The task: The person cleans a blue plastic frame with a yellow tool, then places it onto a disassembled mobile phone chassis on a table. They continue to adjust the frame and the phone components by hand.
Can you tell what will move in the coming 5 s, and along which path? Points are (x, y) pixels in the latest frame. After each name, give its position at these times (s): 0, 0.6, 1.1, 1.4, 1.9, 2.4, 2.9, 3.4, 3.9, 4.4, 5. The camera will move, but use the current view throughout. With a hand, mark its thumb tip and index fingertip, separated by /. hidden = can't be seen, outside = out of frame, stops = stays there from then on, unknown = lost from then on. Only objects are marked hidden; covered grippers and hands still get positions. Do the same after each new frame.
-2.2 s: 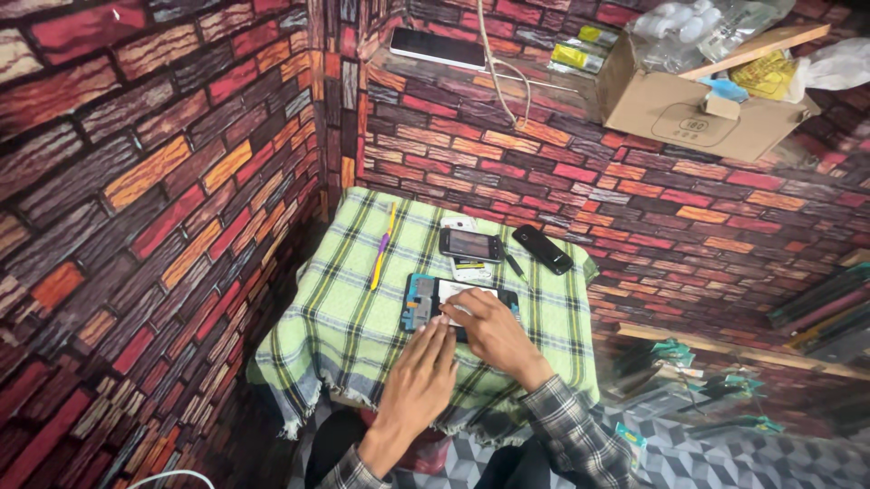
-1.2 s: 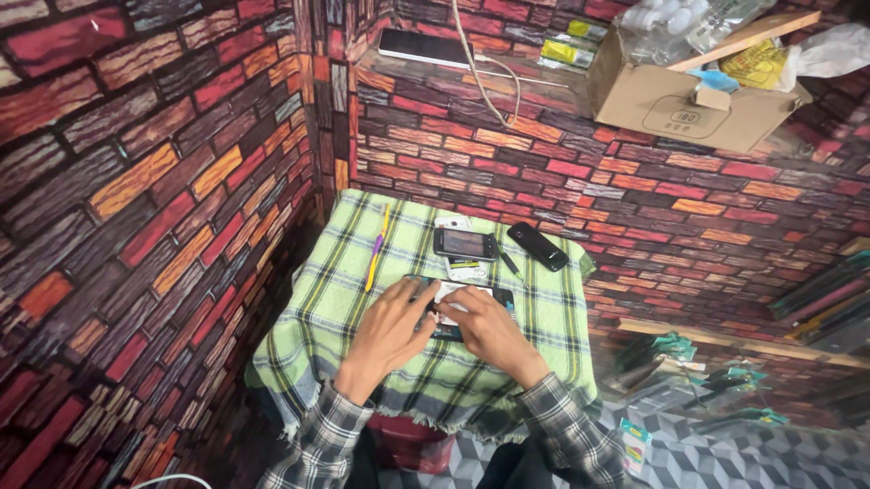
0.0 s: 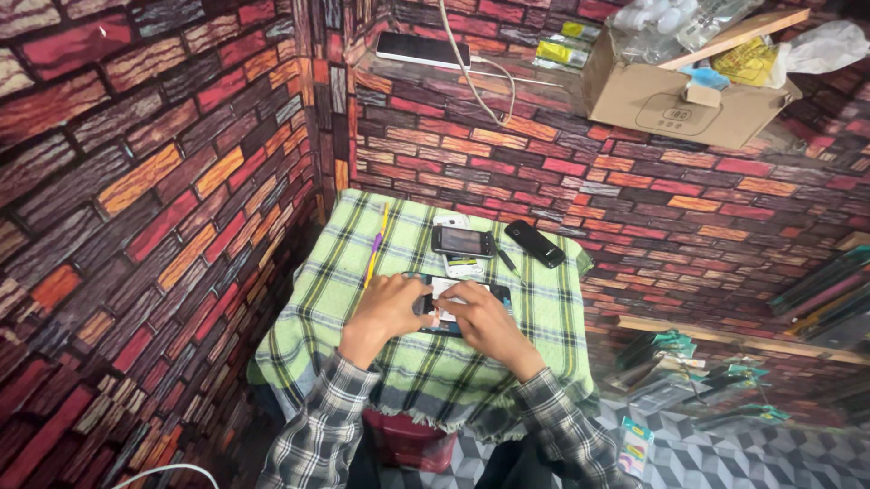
left hand: (434, 323)/(425, 292) (433, 324)/(427, 294) (434, 323)/(428, 292) (434, 321)/(428, 290) (437, 321)/(429, 293) (439, 313)/(430, 288) (434, 322)/(431, 289) (435, 320)/(428, 283) (437, 319)/(429, 284) (438, 323)/(434, 285) (466, 334)/(463, 303)
right hand: (461, 319)/(436, 303) (461, 320)/(437, 304) (464, 325)/(437, 305) (470, 343)/(440, 319) (473, 341)/(443, 319) (473, 341)/(445, 320) (466, 344)/(449, 321) (466, 345)/(450, 323) (476, 364)/(470, 337) (481, 365)/(478, 340) (480, 361)/(478, 338)

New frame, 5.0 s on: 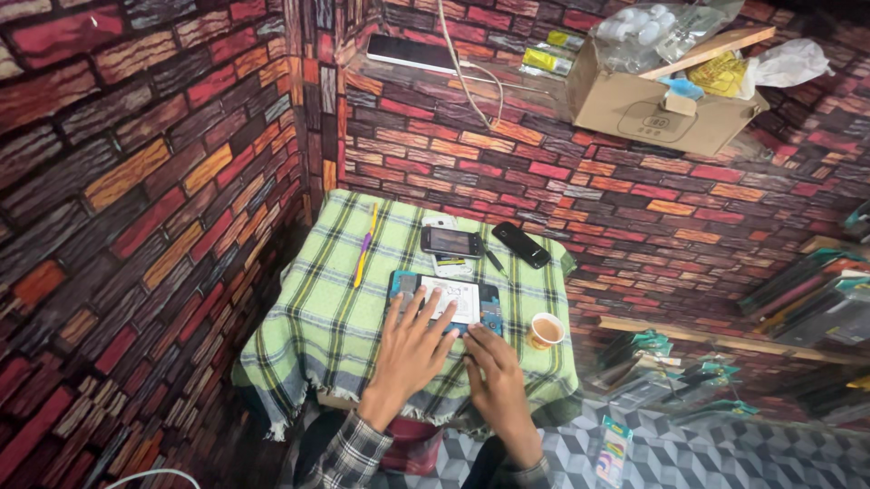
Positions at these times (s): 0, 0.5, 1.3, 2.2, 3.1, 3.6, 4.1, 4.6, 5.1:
left hand: (454, 333)/(451, 302) (450, 334)/(449, 302) (428, 322)/(411, 292) (440, 342)/(408, 286) (426, 320)/(418, 280) (405, 318)/(410, 302) (422, 332)/(416, 331) (549, 360)/(542, 307) (552, 359)/(550, 290)
right hand: (466, 360)/(465, 337) (460, 340)/(464, 317) (457, 329)/(461, 312) (455, 342)/(462, 316) (450, 354)/(461, 317) (446, 337)/(450, 315) (443, 334)/(449, 311) (447, 348)/(450, 323) (446, 333)/(447, 310)

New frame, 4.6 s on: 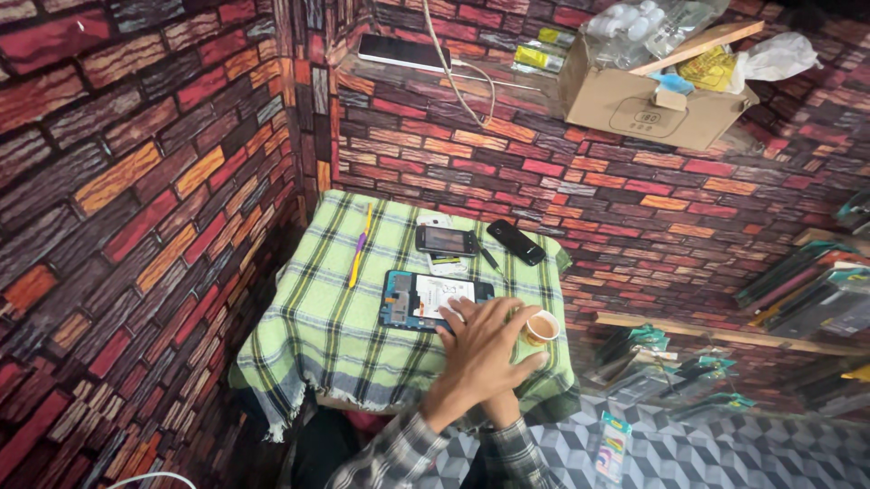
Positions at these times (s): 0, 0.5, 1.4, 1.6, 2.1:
small paper cup of tea: (540, 329) (541, 332) (542, 331) (543, 333) (517, 336)
left hand: (543, 358)/(535, 306) (547, 358)/(543, 289) (547, 347)/(541, 309) (547, 346)/(543, 310) (519, 350)/(521, 315)
right hand: (443, 350)/(445, 324) (442, 334)/(442, 311) (442, 331)/(443, 311) (442, 331)/(443, 311) (440, 341)/(440, 309)

